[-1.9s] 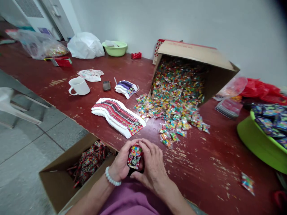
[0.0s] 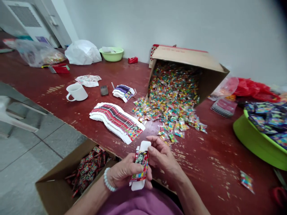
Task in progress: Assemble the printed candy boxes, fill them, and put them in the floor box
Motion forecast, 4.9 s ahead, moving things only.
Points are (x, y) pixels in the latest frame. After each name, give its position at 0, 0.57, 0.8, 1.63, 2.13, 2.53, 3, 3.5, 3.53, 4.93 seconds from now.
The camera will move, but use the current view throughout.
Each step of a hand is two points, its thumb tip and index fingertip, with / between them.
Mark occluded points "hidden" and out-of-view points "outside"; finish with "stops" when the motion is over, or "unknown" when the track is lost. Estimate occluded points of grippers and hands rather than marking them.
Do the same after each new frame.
red printed candy box: (140, 165) (147, 152) (148, 153) (143, 167) (143, 164) (142, 163) (144, 163) (143, 163) (144, 163) (143, 153)
small clear candy packet: (165, 142) (165, 142) (165, 142) (165, 142) (165, 142) (165, 142) (165, 142) (165, 142) (165, 142) (164, 162)
left hand: (143, 167)/(151, 166) (151, 158)/(148, 147) (149, 156)/(143, 139) (144, 159)/(143, 155) (143, 147)/(153, 155) (142, 147)/(151, 147) (143, 148)/(155, 160) (145, 148)/(149, 143) (146, 149)/(149, 143) (144, 154)/(141, 146)
right hand: (149, 148)/(147, 141) (152, 145)/(151, 147) (155, 146)/(156, 140) (149, 154)/(150, 147) (151, 150)/(148, 151) (148, 152)/(146, 150) (149, 149)/(146, 151) (146, 157)/(144, 150) (147, 156)/(144, 150) (167, 161)/(170, 161)

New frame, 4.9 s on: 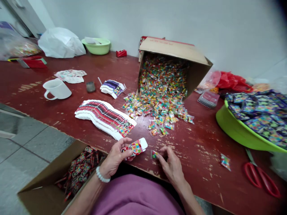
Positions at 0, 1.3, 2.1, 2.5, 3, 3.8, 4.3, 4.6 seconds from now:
red printed candy box: (134, 148) (135, 158) (135, 162) (135, 162) (133, 159) (115, 164) (54, 179) hidden
left hand: (135, 149)/(132, 142) (138, 145)/(143, 143) (137, 141)/(145, 146) (136, 142)/(147, 145) (134, 144)/(138, 141) (117, 148)/(122, 142) (58, 165)/(59, 164) unknown
right hand: (158, 153)/(161, 153) (145, 152)/(142, 153) (140, 152)/(142, 154) (140, 148)/(144, 152) (128, 173)/(135, 145) (109, 179)/(113, 147) (124, 132)/(134, 119) (128, 125)/(134, 123)

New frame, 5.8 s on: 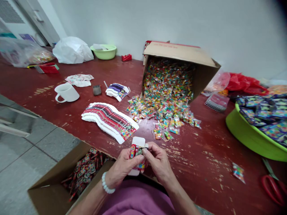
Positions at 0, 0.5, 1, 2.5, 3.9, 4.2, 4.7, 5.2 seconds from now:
red printed candy box: (138, 157) (141, 157) (139, 168) (135, 167) (135, 152) (134, 155) (141, 158) (141, 162)
small clear candy packet: (169, 136) (169, 136) (169, 136) (169, 136) (169, 140) (168, 139) (150, 153) hidden
left hand: (145, 157)/(145, 157) (141, 155)/(140, 142) (141, 156)/(140, 151) (136, 146)/(145, 146) (134, 146)/(128, 140) (136, 159)/(137, 149) (144, 165)/(140, 156) (148, 168)/(147, 154)
right hand: (144, 149)/(143, 152) (146, 150)/(147, 146) (145, 152)/(146, 151) (141, 154)/(143, 157) (174, 141)/(172, 138) (169, 140)/(171, 140) (153, 155)/(150, 153) (152, 153)/(147, 151)

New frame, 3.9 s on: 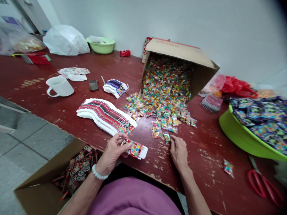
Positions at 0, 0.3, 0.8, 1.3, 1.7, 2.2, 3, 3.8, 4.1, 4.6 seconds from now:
red printed candy box: (134, 149) (133, 152) (140, 156) (140, 160) (135, 161) (136, 162) (133, 165) (132, 165) (128, 162) (78, 162)
small clear candy packet: (166, 138) (166, 137) (150, 151) hidden hidden hidden hidden hidden hidden hidden
left hand: (133, 144)/(127, 138) (135, 156)/(136, 147) (143, 162)/(140, 154) (147, 165)/(147, 151) (137, 144)/(144, 145) (136, 144)/(145, 146) (136, 147)/(143, 148) (135, 148)/(141, 147) (128, 145)/(136, 143) (85, 158)/(86, 152)
right hand: (172, 139)/(169, 136) (167, 138)/(169, 138) (153, 153)/(149, 151) (151, 151)/(146, 148) (146, 154)/(142, 153) (146, 153)/(144, 155) (140, 156)/(138, 158) (135, 163)/(136, 155) (129, 168)/(128, 146) (126, 133)/(134, 121)

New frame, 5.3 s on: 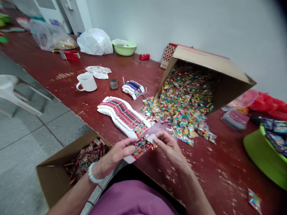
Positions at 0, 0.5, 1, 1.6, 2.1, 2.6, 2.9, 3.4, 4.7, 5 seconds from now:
red printed candy box: (141, 148) (146, 167) (147, 161) (153, 159) (149, 172) (148, 169) (150, 168) (147, 173) (147, 167) (148, 161)
small clear candy packet: (158, 144) (158, 144) (158, 144) (158, 144) (158, 144) (158, 144) (158, 144) (158, 144) (158, 157) hidden
left hand: (136, 149)/(141, 144) (151, 169)/(163, 175) (158, 161)/(159, 166) (155, 160)/(151, 144) (155, 158)/(153, 150) (151, 149)/(158, 151) (153, 151)/(161, 156) (154, 155)/(158, 152) (156, 177)/(156, 165) (156, 158)/(157, 153)
right hand: (154, 138)/(155, 140) (160, 147)/(157, 149) (158, 158)/(152, 155) (161, 154)/(162, 148) (159, 158)/(158, 154) (159, 158)/(156, 161) (158, 153)/(155, 155) (156, 161)/(152, 163) (160, 154)/(160, 147) (165, 154)/(162, 149)

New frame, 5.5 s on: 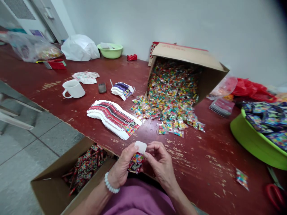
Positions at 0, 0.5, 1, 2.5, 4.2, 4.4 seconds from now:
red printed candy box: (131, 128) (131, 128) (131, 128) (130, 128) (133, 152) (138, 151)
right hand: (146, 152)/(147, 150) (144, 155)/(142, 157) (142, 152)/(143, 155) (132, 130)/(136, 118) (142, 146)/(139, 148) (144, 143)/(144, 139)

